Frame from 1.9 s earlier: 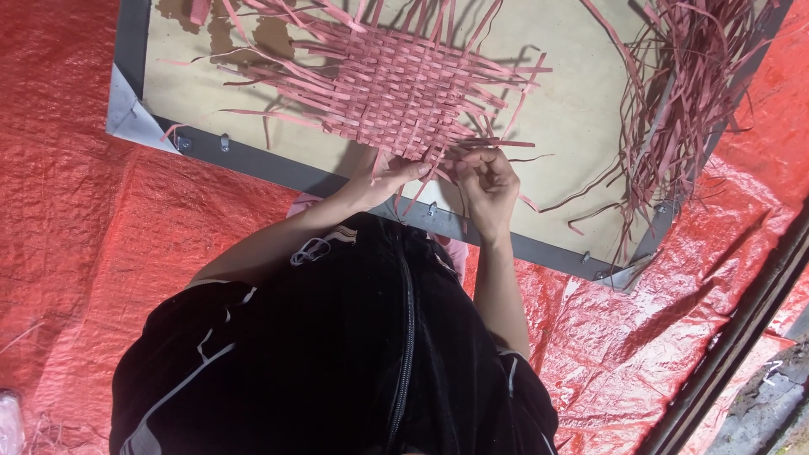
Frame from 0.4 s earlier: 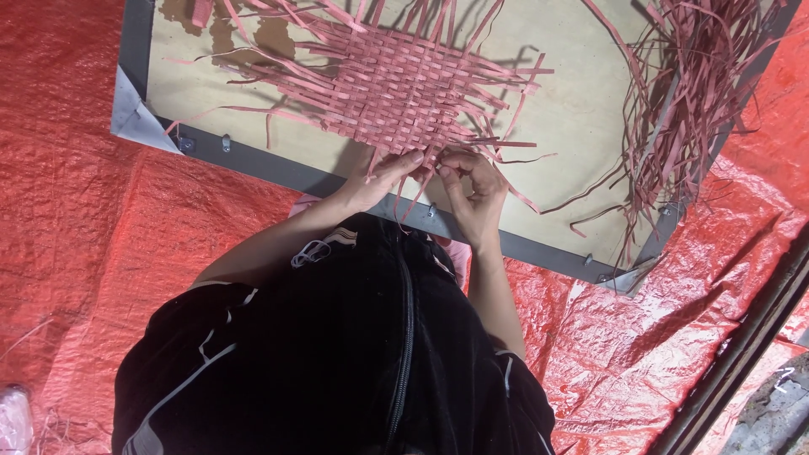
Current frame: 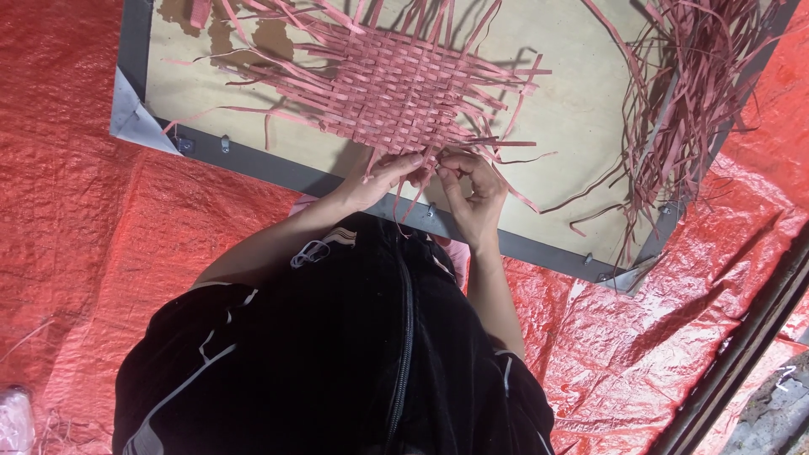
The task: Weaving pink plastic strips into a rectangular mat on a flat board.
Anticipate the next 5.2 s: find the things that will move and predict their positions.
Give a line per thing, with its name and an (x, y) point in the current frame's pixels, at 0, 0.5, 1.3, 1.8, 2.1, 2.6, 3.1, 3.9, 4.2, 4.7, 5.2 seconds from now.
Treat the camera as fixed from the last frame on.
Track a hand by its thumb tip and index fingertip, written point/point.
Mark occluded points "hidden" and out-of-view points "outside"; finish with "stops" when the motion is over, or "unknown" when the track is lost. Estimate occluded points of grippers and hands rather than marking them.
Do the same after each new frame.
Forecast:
left hand: (422, 163)/(429, 161) (431, 177)/(427, 167) (432, 178)/(426, 160) (432, 175)/(427, 158) (434, 178)/(429, 161) (437, 177)/(434, 161) (433, 175)/(431, 158) (430, 175)/(428, 158) (428, 168)/(419, 170) (425, 183)/(422, 163) (434, 175)/(427, 150)
right hand: (439, 167)/(443, 163) (429, 162)/(441, 161) (428, 169)/(432, 173) (421, 191)/(422, 181) (415, 190)/(417, 182) (428, 182)/(426, 179) (433, 175)/(427, 186) (427, 178)/(425, 190) (432, 173)/(425, 186) (432, 178)/(427, 194) (430, 171)/(423, 183)

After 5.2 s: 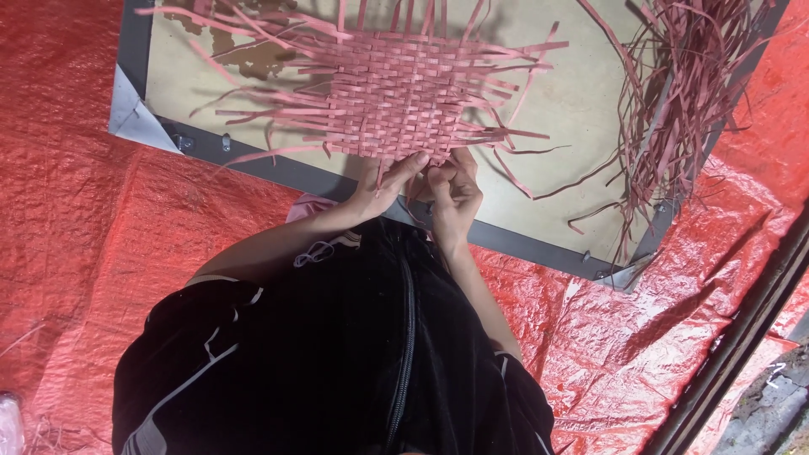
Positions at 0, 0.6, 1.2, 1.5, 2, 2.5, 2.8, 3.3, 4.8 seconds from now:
pink woven strip mat: (394, 97) (391, 96) (391, 100) (390, 101) (390, 108) (386, 117) (384, 118) (383, 127) (419, 103)
left hand: (435, 174)/(427, 150) (438, 156)/(432, 128) (437, 163)/(429, 134) (443, 162)/(433, 130) (441, 173)/(429, 144) (431, 171)/(412, 141) (425, 171)/(410, 148) (433, 181)/(425, 162) (435, 228)/(456, 179)
right hand: (431, 170)/(425, 182) (439, 166)/(432, 176) (434, 166)/(425, 181) (435, 172)/(432, 186) (436, 176)/(435, 190) (442, 183)/(447, 195) (438, 176)/(437, 188) (440, 176)/(445, 191) (476, 151)/(479, 162)

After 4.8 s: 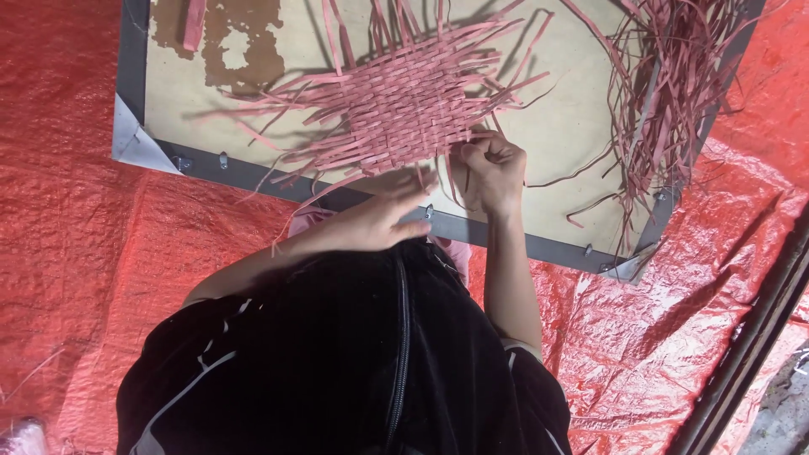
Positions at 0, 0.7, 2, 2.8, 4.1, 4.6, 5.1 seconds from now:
pink woven strip mat: (404, 106) (403, 100) (400, 98) (399, 98) (417, 36) (414, 46) (414, 46)
left hand: (427, 227)/(445, 177) (438, 164)/(466, 132) (421, 157)/(444, 157) (433, 154)/(436, 144) (407, 129)/(426, 103) (436, 139)/(449, 111) (442, 124)/(462, 109)
right hand: (465, 150)/(468, 160) (468, 160)/(466, 150) (457, 162)/(459, 154) (462, 142)/(459, 143) (482, 101)/(480, 111) (483, 116)/(477, 118) (472, 115)/(470, 109)

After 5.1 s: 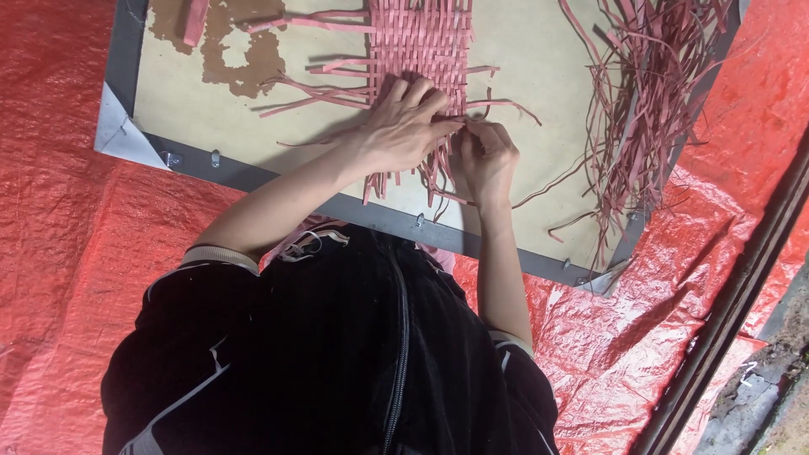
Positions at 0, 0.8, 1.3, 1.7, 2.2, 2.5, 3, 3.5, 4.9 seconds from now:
left hand: (441, 138)/(460, 124) (427, 129)/(446, 111) (428, 125)/(459, 110) (410, 122)/(455, 109) (405, 117)/(452, 109) (407, 119)/(451, 107) (408, 118)/(452, 108) (409, 115)/(449, 109) (406, 116)/(447, 112)
right hand: (470, 131)/(468, 124) (456, 123)/(454, 122) (484, 127)/(484, 132) (483, 125)/(486, 133) (474, 123)/(472, 126) (473, 114)/(473, 116) (470, 114)/(473, 123) stops

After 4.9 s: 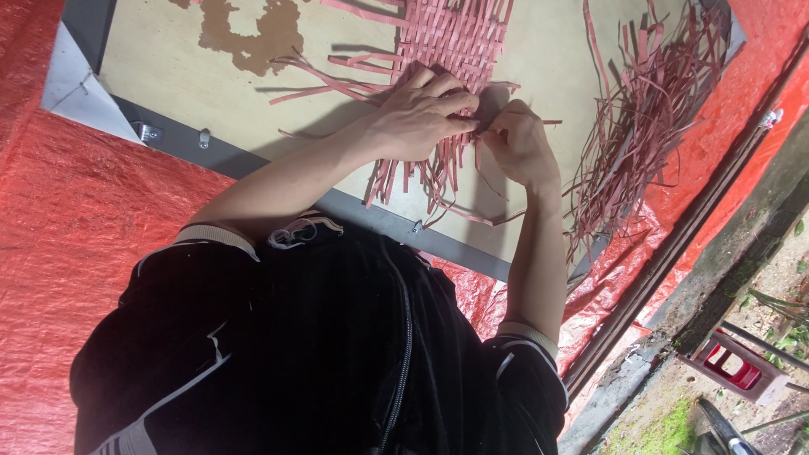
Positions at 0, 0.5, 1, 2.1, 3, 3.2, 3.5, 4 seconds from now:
left hand: (430, 122)/(473, 127) (446, 126)/(459, 130) (451, 128)/(458, 133) (445, 127)/(458, 128) (458, 135)/(456, 128) (465, 148)/(462, 129) (448, 146)/(467, 148) (467, 142)/(474, 149)

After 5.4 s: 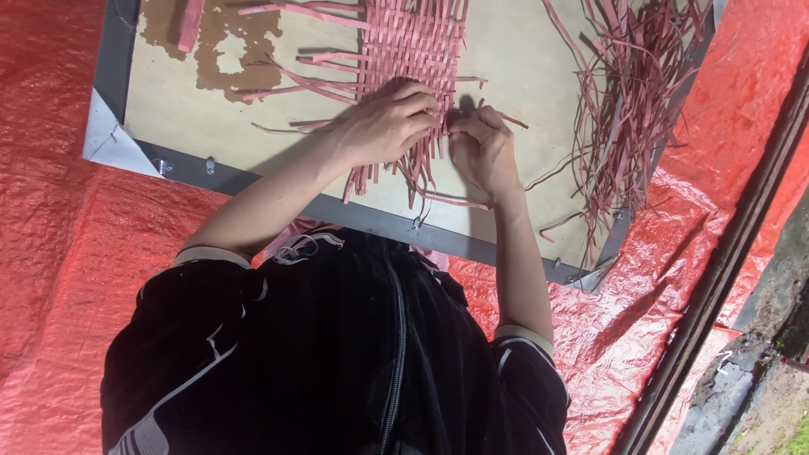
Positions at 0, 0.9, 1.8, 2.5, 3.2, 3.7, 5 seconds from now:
left hand: (425, 137)/(434, 122) (421, 132)/(430, 125) (423, 130)/(419, 126) (419, 132)/(421, 129) (420, 142)/(434, 132) (426, 144)/(433, 127) (424, 130)/(419, 136)
right hand: (460, 131)/(451, 132) (451, 126)/(449, 130) (441, 132)/(442, 131) (448, 134)/(449, 136) (451, 146)/(451, 144) (445, 139)/(451, 146) (459, 139)/(463, 131)

